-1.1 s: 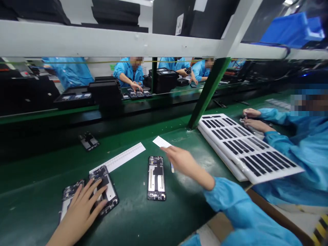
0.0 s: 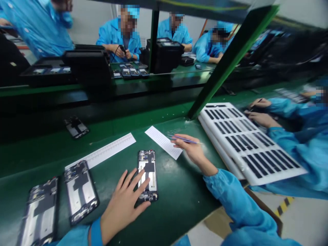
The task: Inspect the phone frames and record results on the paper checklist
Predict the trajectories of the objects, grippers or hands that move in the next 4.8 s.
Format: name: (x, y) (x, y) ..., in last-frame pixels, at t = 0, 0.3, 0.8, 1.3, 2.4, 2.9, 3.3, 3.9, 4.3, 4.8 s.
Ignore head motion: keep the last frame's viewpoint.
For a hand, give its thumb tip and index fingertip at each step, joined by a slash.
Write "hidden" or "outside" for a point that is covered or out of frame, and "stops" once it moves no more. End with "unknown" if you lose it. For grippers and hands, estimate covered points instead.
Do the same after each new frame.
purple tweezers: (184, 140) (188, 136) (126, 125) (110, 125) (150, 121) (150, 122) (149, 122) (166, 187) (166, 191) (165, 191)
long white label strip with reddish marks: (102, 152) (102, 152) (105, 155) (115, 153) (115, 150) (114, 149) (115, 149) (116, 153) stops
left hand: (148, 198)/(151, 178) (151, 173)/(150, 158) (129, 160)/(125, 147) (137, 165)/(134, 147) (145, 152)/(145, 140) (145, 152)/(145, 140) (145, 151)/(145, 140) (139, 212)/(147, 194) (139, 212)/(147, 193) (139, 213)/(150, 196)
right hand: (177, 138)/(175, 134) (176, 138)/(176, 140) (129, 132)/(132, 134) (128, 131)/(132, 134) (149, 134)/(150, 134) (150, 134)/(150, 135) (151, 131)/(152, 133) (159, 191)/(157, 193) (158, 193)/(157, 197) (158, 193)/(156, 194)

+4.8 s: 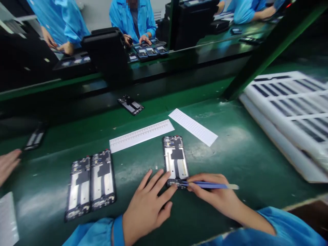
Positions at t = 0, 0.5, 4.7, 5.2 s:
black and silver phone frame: (175, 162) (182, 167) (111, 89) (111, 89)
black and silver phone frame: (130, 105) (130, 105) (130, 105) (153, 91)
left hand: (167, 200)/(178, 185) (179, 210)/(182, 191) (146, 103)/(142, 96) (172, 102)/(168, 99)

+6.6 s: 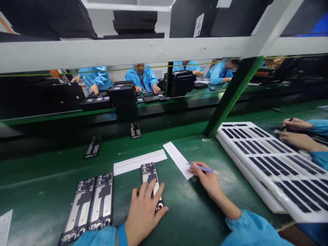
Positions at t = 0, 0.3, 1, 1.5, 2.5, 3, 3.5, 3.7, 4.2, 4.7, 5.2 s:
purple tweezers: (203, 169) (206, 167) (207, 167) (204, 176) (203, 178) (203, 178) (201, 162) (163, 160) (158, 163) (173, 144) (174, 147)
left hand: (164, 202)/(162, 183) (154, 181)/(157, 170) (183, 192)/(188, 182) (183, 198)/(189, 184) (184, 199)/(189, 185) (185, 199)/(189, 185) (180, 213)/(184, 193) (144, 190)/(146, 179) (144, 187)/(142, 170) (148, 177)/(145, 163) (161, 168)/(160, 155)
right hand: (192, 161)/(190, 162) (195, 162)/(193, 163) (199, 165)/(198, 164) (192, 174)/(192, 177) (192, 179)/(190, 179) (192, 179)/(190, 179) (187, 158)/(186, 160) (153, 163)/(154, 164) (148, 166)/(150, 168) (162, 145)/(164, 146) (164, 148)/(166, 150)

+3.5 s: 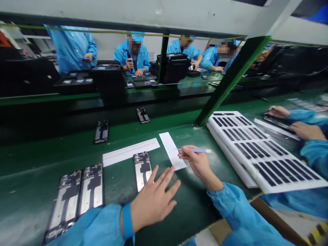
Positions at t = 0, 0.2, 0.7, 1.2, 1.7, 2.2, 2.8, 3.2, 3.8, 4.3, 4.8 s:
black and silver phone frame: (143, 174) (143, 174) (143, 174) (143, 174) (143, 174) (143, 174) (143, 174) (140, 176) (107, 146) (102, 126) (102, 126)
black and silver phone frame: (101, 131) (101, 131) (101, 131) (101, 131) (101, 131) (101, 131) (101, 131) (101, 131) (101, 131) (127, 122) (147, 159)
purple tweezers: (195, 150) (157, 150) (152, 153) (167, 134) (168, 136) (181, 144) (168, 193) (189, 162) (184, 152) (182, 150) (189, 149)
left hand: (173, 199)/(178, 181) (137, 181)/(139, 169) (137, 177)/(135, 160) (141, 167)/(138, 153) (154, 157)/(153, 145) (151, 160)/(148, 144) (137, 214)/(146, 197) (158, 207)/(157, 183) (116, 163)/(116, 162) (131, 129)/(129, 123) (150, 166)/(150, 162)
right hand: (181, 148)/(180, 149) (146, 153)/(147, 154) (141, 156)/(143, 158) (155, 135)/(157, 136) (158, 138)/(159, 139) (164, 143)/(164, 145) (154, 192)/(153, 195) (174, 157)/(175, 156) (174, 147)/(172, 149) (173, 145)/(171, 149) (179, 144)/(176, 146)

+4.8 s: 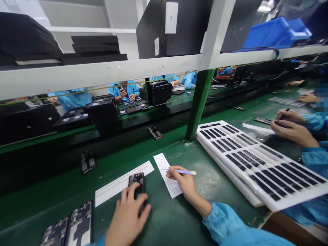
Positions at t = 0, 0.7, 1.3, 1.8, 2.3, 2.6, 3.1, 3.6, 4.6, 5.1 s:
black and silver phone frame: (137, 191) (138, 210) (139, 205) stops
purple tweezers: (181, 172) (168, 216) (178, 210) (171, 224) (170, 231) (170, 232) (170, 233) (169, 230) (167, 230) (192, 176)
left hand: (144, 198)/(145, 193) (139, 243)/(143, 228) (142, 245)/(144, 238) outside/(145, 235) outside/(145, 240) outside/(145, 240) outside/(147, 238) outside/(148, 240) outside/(148, 238) (167, 211)/(170, 197)
right hand: (169, 168)/(168, 169) (154, 222)/(154, 225) (163, 207)/(164, 209) (157, 225)/(156, 228) (155, 232)/(153, 237) (155, 234)/(152, 237) (154, 234)/(151, 235) (154, 234)/(154, 230) (153, 233)/(152, 235) (179, 177)/(181, 178)

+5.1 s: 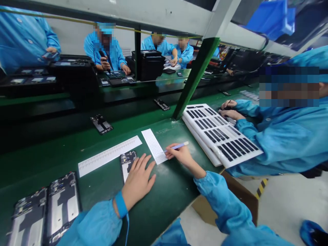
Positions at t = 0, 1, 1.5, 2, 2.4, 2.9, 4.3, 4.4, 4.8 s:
purple tweezers: (177, 147) (180, 152) (179, 152) (187, 150) (139, 155) (141, 154) (180, 151) stops
left hand: (153, 174)/(156, 164) (158, 168)/(162, 159) unknown
right hand: (166, 147)/(167, 149) (171, 153)/(170, 155) (174, 154)/(170, 154) (179, 151)/(175, 151) (128, 157)/(131, 157) (128, 157)/(131, 158) (170, 152)/(169, 154) stops

